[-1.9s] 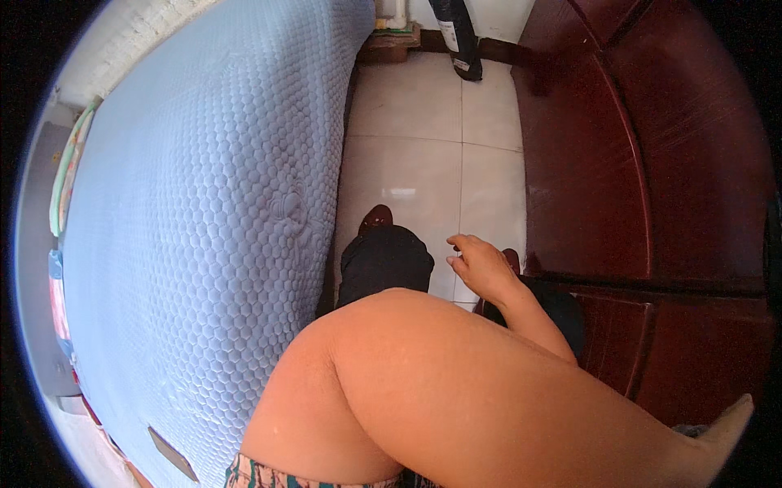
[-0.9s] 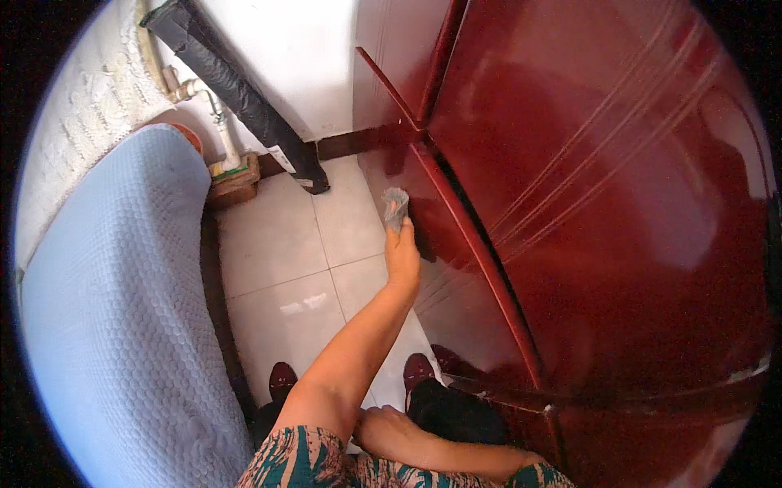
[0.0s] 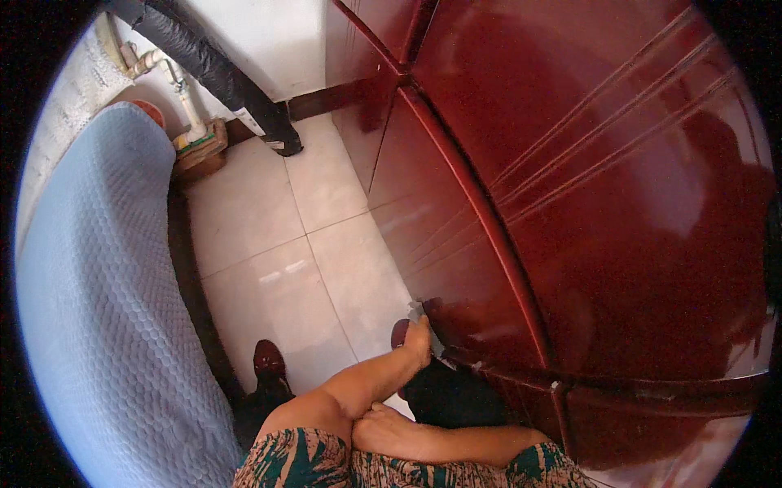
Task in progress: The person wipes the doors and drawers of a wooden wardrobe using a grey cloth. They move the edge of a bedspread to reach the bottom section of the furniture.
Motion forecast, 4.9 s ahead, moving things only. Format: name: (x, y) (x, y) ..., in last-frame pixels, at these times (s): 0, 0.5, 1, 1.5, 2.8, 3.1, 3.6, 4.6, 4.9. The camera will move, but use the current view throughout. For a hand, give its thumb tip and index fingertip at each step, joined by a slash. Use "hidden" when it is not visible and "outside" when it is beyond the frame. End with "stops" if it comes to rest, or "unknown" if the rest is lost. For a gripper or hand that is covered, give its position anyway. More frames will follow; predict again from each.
grey cloth: (428, 332) (384, 249) (374, 233) (427, 334) (596, 221) (541, 55) hidden hidden outside
left hand: (422, 312)/(426, 314) (381, 240)/(386, 243) (379, 231)/(386, 232) (422, 320)/(432, 320) (579, 298)/(614, 246) (585, 136)/(546, 50) unknown
right hand: (358, 441)/(363, 442) (360, 406)/(352, 383) (360, 403)/(347, 378) (355, 422)/(356, 416) (334, 397)/(330, 384) (329, 397)/(328, 383) (332, 377)/(332, 365) (333, 384)/(337, 378) (332, 390)/(338, 384)

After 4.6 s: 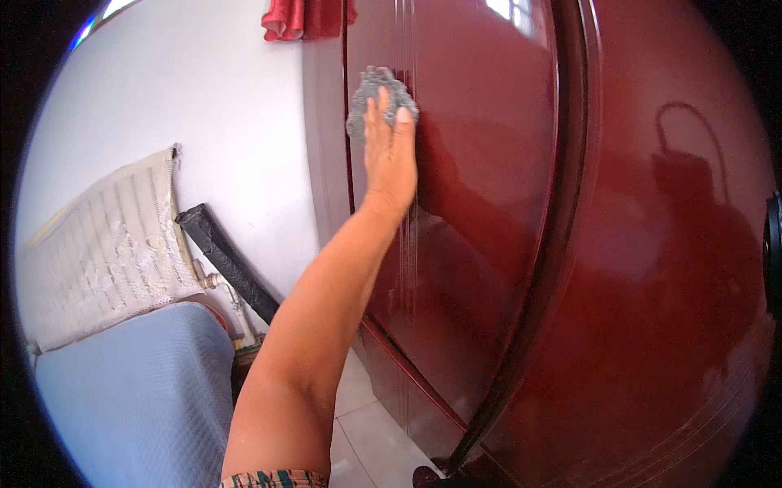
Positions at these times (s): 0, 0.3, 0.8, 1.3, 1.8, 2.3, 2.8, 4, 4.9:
grey cloth: (380, 105) (360, 201) (411, 294) (401, 272) (425, 157) (370, 260) (498, 337) (444, 356) (383, 343)
left hand: (406, 111)/(378, 90) (367, 204)/(351, 194) (444, 324)/(409, 288) (435, 292)/(399, 261) (465, 203)/(431, 146) (388, 268)/(366, 250) (519, 410)/(528, 357) (484, 398)/(456, 355) (393, 363)/(388, 339)

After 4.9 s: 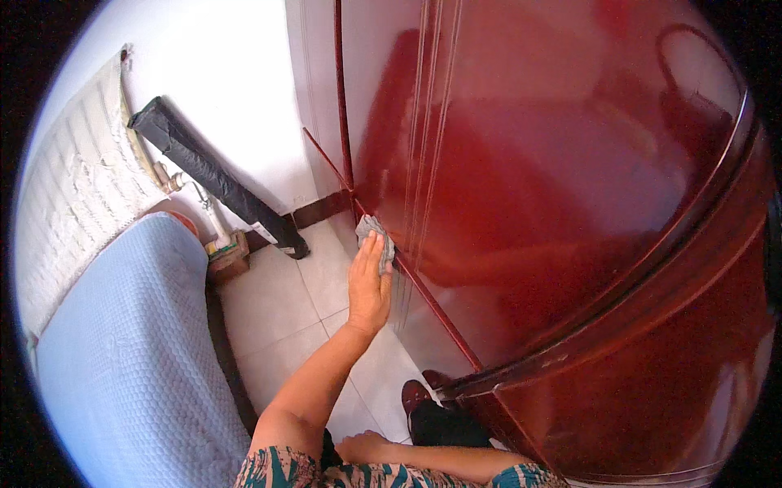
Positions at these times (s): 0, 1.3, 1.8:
grey cloth: (375, 243) (381, 277) (420, 359)
left hand: (387, 269)/(383, 238) (382, 267)/(387, 269) (413, 341)/(431, 343)
right hand: (344, 459)/(345, 453) (371, 452)/(371, 447) (376, 465)/(374, 460)

